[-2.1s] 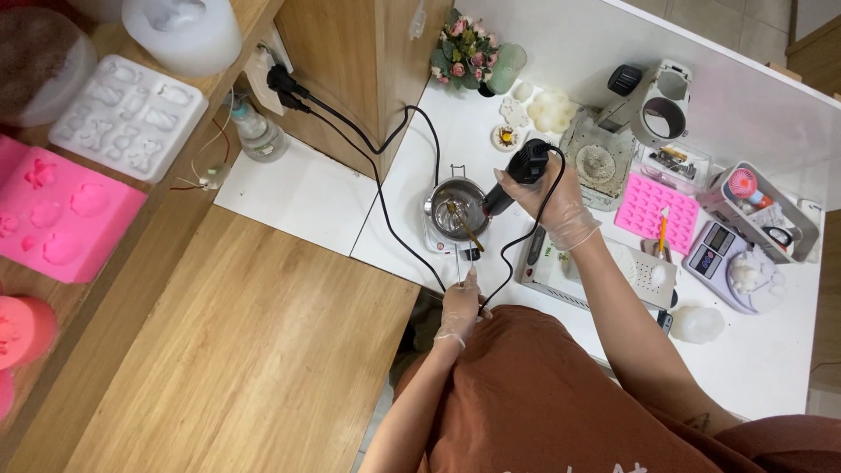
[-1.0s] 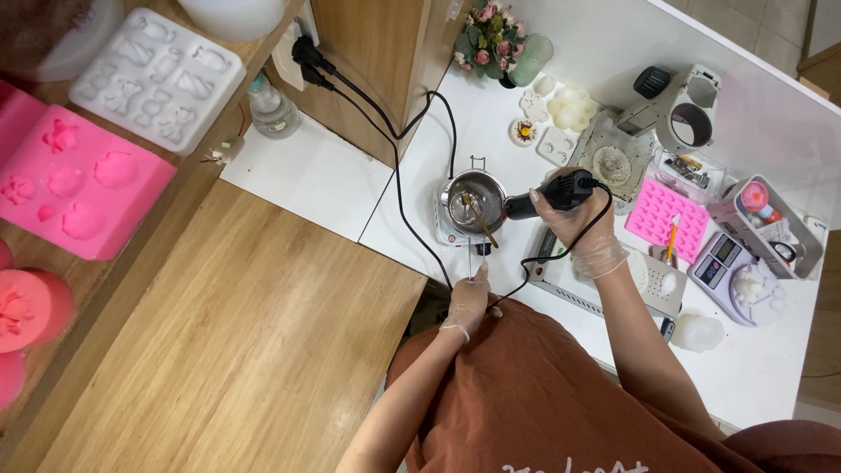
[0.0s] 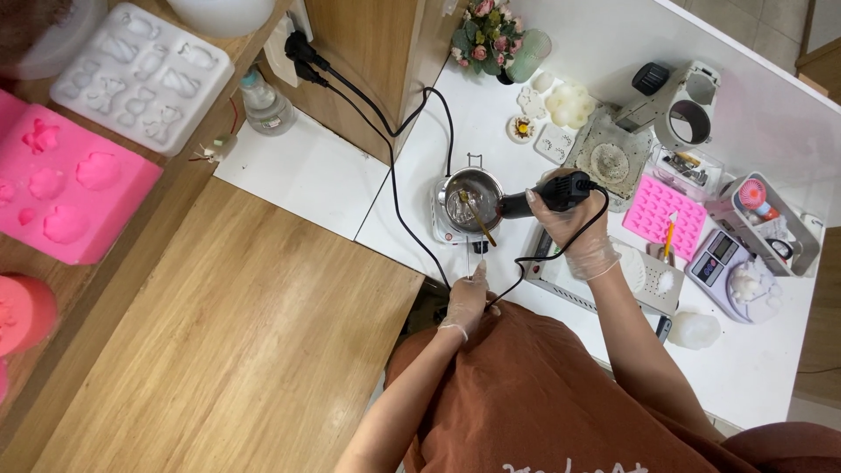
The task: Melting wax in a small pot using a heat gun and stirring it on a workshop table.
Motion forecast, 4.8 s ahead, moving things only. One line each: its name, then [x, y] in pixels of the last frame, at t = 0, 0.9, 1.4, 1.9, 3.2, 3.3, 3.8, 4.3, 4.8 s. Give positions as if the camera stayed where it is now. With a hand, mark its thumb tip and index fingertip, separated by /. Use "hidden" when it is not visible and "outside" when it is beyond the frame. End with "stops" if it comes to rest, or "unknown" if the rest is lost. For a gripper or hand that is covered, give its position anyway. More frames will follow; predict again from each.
black heat gun with red nozzle: [545, 197] [547, 196] [549, 197] [548, 199] [545, 199] [546, 200] [548, 195] [559, 179] [554, 164]
small steel pot with wire handle: [470, 201] [472, 201] [473, 202] [473, 202] [475, 201] [475, 201] [477, 200] [489, 196] [490, 196]
left hand: [483, 261]/[489, 291] [483, 263]/[491, 291] [483, 261]/[490, 292] [483, 261]/[489, 291] [486, 261]/[492, 294] [486, 262]/[492, 294] [487, 262]/[493, 292] [498, 257]/[500, 285] [502, 256]/[503, 283]
right hand: [527, 195]/[545, 186] [528, 193]/[547, 185] [529, 196]/[546, 189] [528, 197]/[546, 190] [528, 197]/[547, 187] [528, 198]/[547, 187] [530, 194]/[544, 188] [549, 170]/[556, 175] [537, 164]/[548, 161]

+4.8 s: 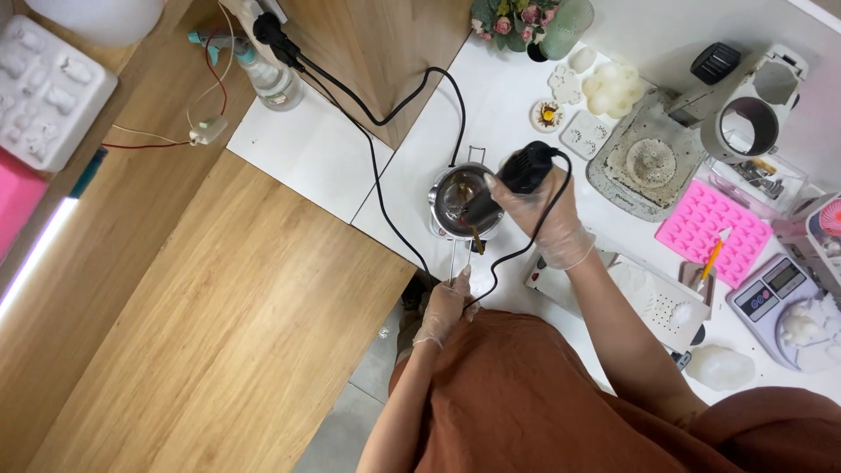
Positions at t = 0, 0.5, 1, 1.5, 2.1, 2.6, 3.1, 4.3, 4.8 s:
black heat gun with red nozzle: [510, 181] [489, 180] [533, 180] [519, 193] [519, 197] [515, 200] [512, 201] [515, 209] [514, 210]
right hand: [489, 179]/[505, 177] [462, 189]/[488, 169] [515, 179]/[539, 160] [503, 197]/[528, 173] [503, 198]/[529, 176] [499, 201]/[524, 180] [498, 203]/[521, 180] [500, 210]/[520, 188] [498, 209]/[519, 187]

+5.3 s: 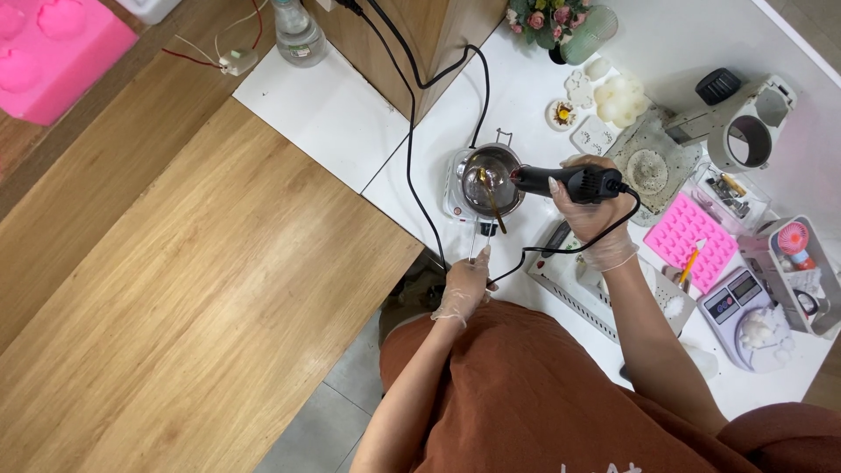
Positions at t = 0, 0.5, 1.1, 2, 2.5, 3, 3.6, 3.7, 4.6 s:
black heat gun with red nozzle: [566, 183] [569, 182] [561, 166] [544, 158] [541, 159] [542, 160] [540, 161] [540, 162] [547, 158]
right hand: [549, 182]/[576, 161] [552, 179]/[579, 160] [540, 164]/[559, 160] [523, 163]/[543, 157] [520, 163]/[540, 162] [520, 164]/[540, 161] [516, 165]/[539, 161] [515, 165]/[539, 162] [527, 161]/[548, 157]

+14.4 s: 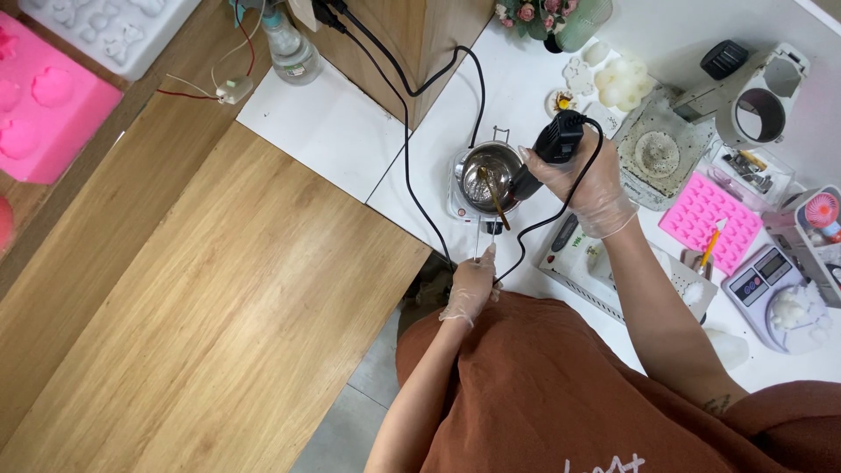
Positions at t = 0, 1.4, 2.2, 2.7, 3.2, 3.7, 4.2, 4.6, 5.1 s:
black heat gun with red nozzle: [547, 152] [588, 172] [457, 196] [336, 259] [321, 246] [316, 237] [342, 248] stops
small steel pot with wire handle: [491, 179] [495, 185] [480, 184] [480, 184] [480, 184] [480, 184] [487, 197] [480, 197] [473, 204]
left hand: [494, 245]/[497, 277] [500, 258]/[486, 274] [440, 302]/[458, 275] [217, 256]/[244, 261] [259, 314]/[280, 317] [353, 306]/[363, 323] [480, 281]/[494, 269] [477, 255]/[484, 269] [478, 253]/[480, 279]
right hand: [523, 155]/[549, 147] [626, 188]/[598, 146] [440, 229]/[449, 167] [306, 307]/[281, 295] [303, 282]/[278, 272] [328, 265]/[308, 244] [495, 285]/[495, 274] [499, 306]/[499, 300] [599, 354]/[597, 345]

